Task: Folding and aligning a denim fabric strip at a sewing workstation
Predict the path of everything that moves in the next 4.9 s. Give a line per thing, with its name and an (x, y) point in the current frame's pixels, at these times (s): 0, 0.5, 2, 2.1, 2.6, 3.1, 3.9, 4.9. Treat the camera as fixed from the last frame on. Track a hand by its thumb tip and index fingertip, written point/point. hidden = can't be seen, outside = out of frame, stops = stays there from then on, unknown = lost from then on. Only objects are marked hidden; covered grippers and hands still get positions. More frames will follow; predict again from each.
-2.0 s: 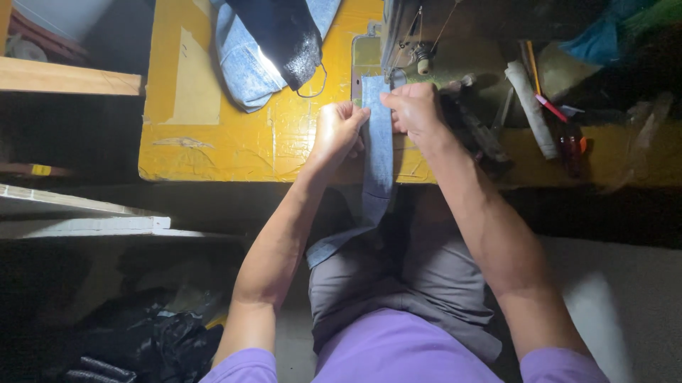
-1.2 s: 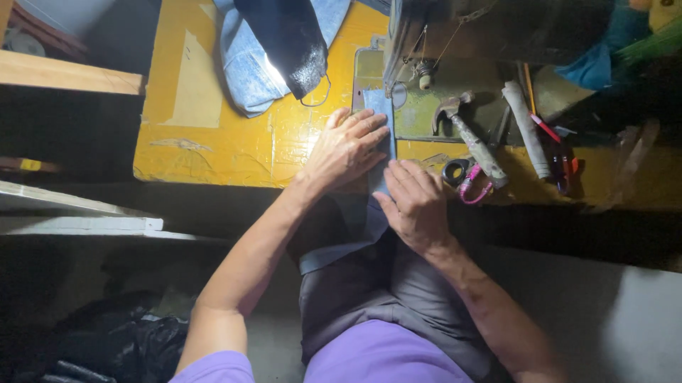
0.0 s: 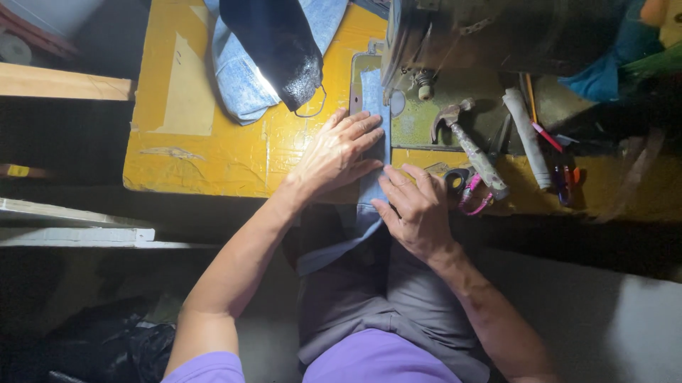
long light-blue denim strip: (371, 191) (369, 181) (383, 209) (380, 194) (383, 167) (381, 147) (380, 121) (373, 96)
left hand: (382, 165)/(383, 133) (379, 154)/(379, 128) (391, 354)/(373, 350) (377, 294)/(361, 290) (387, 172)/(388, 146) (383, 157)/(387, 130) (377, 140)/(384, 134) (376, 130)/(385, 112)
right hand: (371, 201)/(380, 178) (372, 183)/(378, 164) (384, 183)/(375, 175) (390, 191)/(375, 181) (384, 221)/(369, 205) (385, 205)/(368, 187) (385, 177)/(373, 167) (381, 163)/(381, 141)

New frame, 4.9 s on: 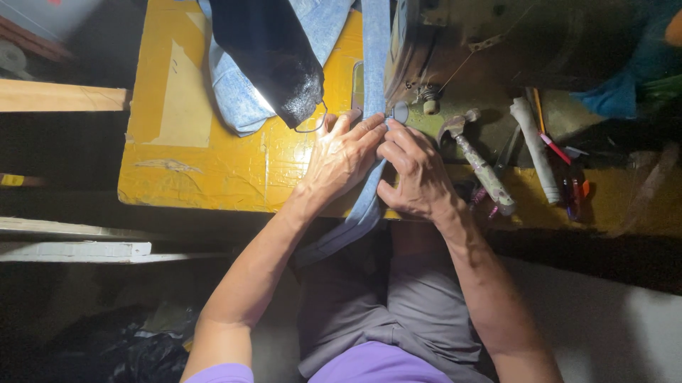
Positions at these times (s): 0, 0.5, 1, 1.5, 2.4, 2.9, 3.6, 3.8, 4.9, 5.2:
long light-blue denim strip: (375, 112) (375, 105) (377, 105) (377, 122) (377, 179) (379, 142) (377, 122) (376, 118) (382, 118) (382, 133)
left hand: (378, 147)/(387, 128) (375, 141)/(385, 124) (371, 138)/(384, 121) (360, 192)/(343, 204) (383, 361)/(366, 349) (384, 196)/(387, 165) (382, 184)/(390, 148) (381, 177)/(390, 140) (382, 175)/(386, 140) (382, 172)/(385, 137)
right hand: (383, 180)/(383, 158) (382, 171)/(379, 154) (385, 170)/(379, 153) (388, 163)/(379, 152) (385, 209)/(372, 203) (376, 217)/(379, 209) (374, 209)/(381, 199) (373, 207)/(380, 194) (384, 207)/(387, 189) (492, 110)/(469, 85)

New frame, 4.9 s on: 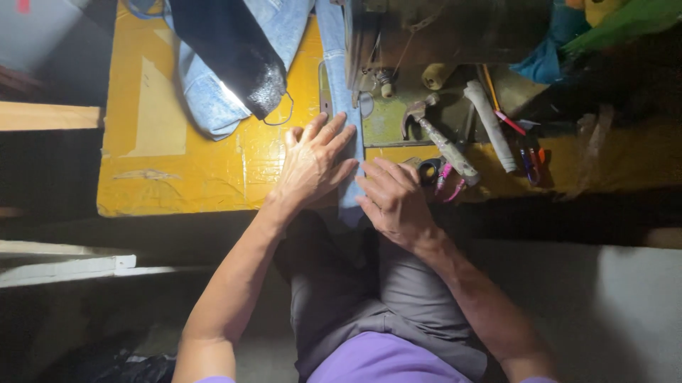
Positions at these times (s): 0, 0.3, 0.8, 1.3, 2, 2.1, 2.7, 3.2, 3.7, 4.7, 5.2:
long light-blue denim strip: (346, 109) (349, 123) (348, 120) (346, 120) (345, 123) (345, 121) (347, 123) (347, 124) (344, 119) (346, 127) (346, 118)
left hand: (354, 163)/(354, 129) (353, 160)/(352, 126) (354, 156)/(353, 126) (352, 155)/(351, 123) (352, 162)/(349, 130) (353, 166)/(351, 133) (351, 160)/(352, 127) (352, 158)/(350, 125) (353, 166)/(351, 132) (347, 157)/(347, 123) (347, 144)/(344, 121)
right hand: (358, 191)/(359, 174) (446, 93)/(423, 72) (444, 104)/(442, 84) (473, 101)/(471, 84) (423, 79)/(431, 87) (398, 121)/(405, 132) (370, 212)/(349, 192) (374, 214)/(349, 188) (376, 213)/(350, 187) (375, 191)/(349, 168) (373, 171)/(348, 149)

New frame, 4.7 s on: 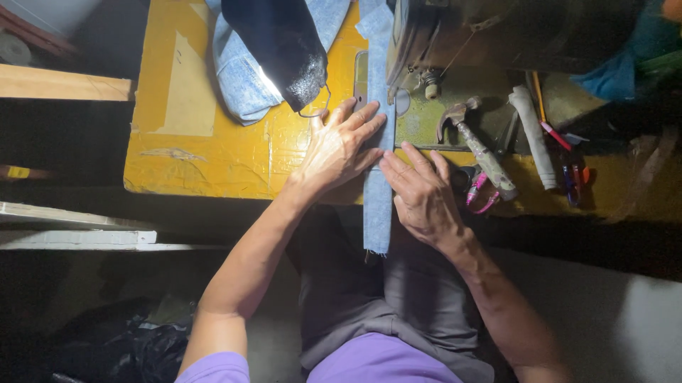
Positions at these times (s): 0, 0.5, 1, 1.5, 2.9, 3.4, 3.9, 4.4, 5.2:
long light-blue denim strip: (382, 122) (383, 113) (381, 110) (382, 108) (368, 85) (363, 71) (367, 72) (371, 77) (378, 105)
left hand: (380, 153)/(383, 118) (380, 140)/(380, 115) (371, 140)/(380, 134) (362, 143)/(379, 129) (368, 102)/(371, 108) (377, 117)/(373, 106) (374, 116)/(374, 106) (370, 120)/(372, 113) (382, 189)/(393, 174)
right hand: (404, 192)/(380, 165) (406, 171)/(382, 146) (415, 147)/(394, 123) (418, 139)/(396, 121) (383, 123)/(384, 101) (379, 110)/(377, 101) (384, 109)/(381, 112) (382, 120)/(378, 114) (461, 162)/(481, 154)

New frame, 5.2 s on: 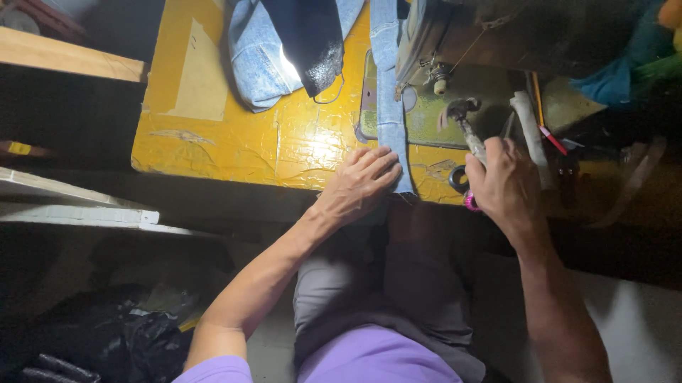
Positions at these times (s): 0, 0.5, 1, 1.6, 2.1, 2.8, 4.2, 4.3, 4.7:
long light-blue denim strip: (390, 101) (387, 105) (385, 107) (387, 106) (390, 95) (390, 88) (389, 77) stops
claw hammer with wrapped handle: (475, 144) (479, 129) (446, 126) (441, 135) (504, 135) (507, 139) stops
left hand: (389, 183)/(400, 169) (380, 183)/(392, 170) (382, 185)/(393, 170) (381, 182)/(394, 169) (373, 173)/(401, 138) (377, 147)/(397, 133) (376, 130)/(396, 114) (376, 130)/(397, 113) (375, 136)/(393, 124)
right hand: (466, 161)/(485, 155) (450, 171)/(473, 146) (427, 159)/(445, 143) (427, 165)/(446, 148) (497, 153)/(516, 136) (389, 159)/(396, 134) (392, 140)/(395, 113) (393, 139)/(395, 112) (393, 141)/(394, 122)

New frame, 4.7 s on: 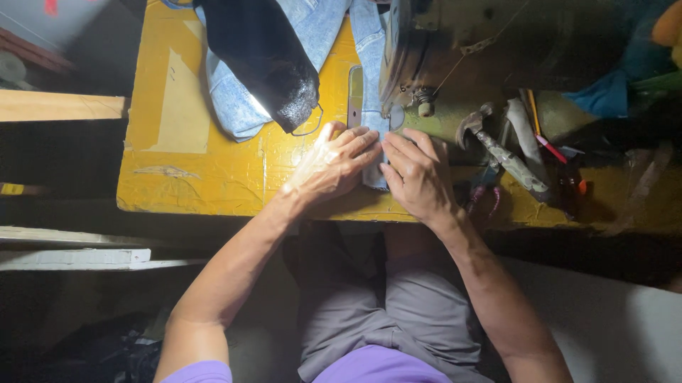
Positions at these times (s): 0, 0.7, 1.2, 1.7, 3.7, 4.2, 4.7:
long light-blue denim strip: (372, 96) (373, 93) (373, 92) (372, 85) (372, 49) (361, 68) (310, 109)
left hand: (363, 161)/(380, 147) (370, 168)/(381, 162) (362, 175)/(379, 166) (358, 157)/(379, 149) (373, 76)/(376, 67) (311, 96)/(309, 83) (246, 153)/(245, 150)
right hand: (382, 165)/(382, 145) (384, 165)/(380, 153) (401, 174)/(383, 162) (403, 165)/(382, 152) unknown

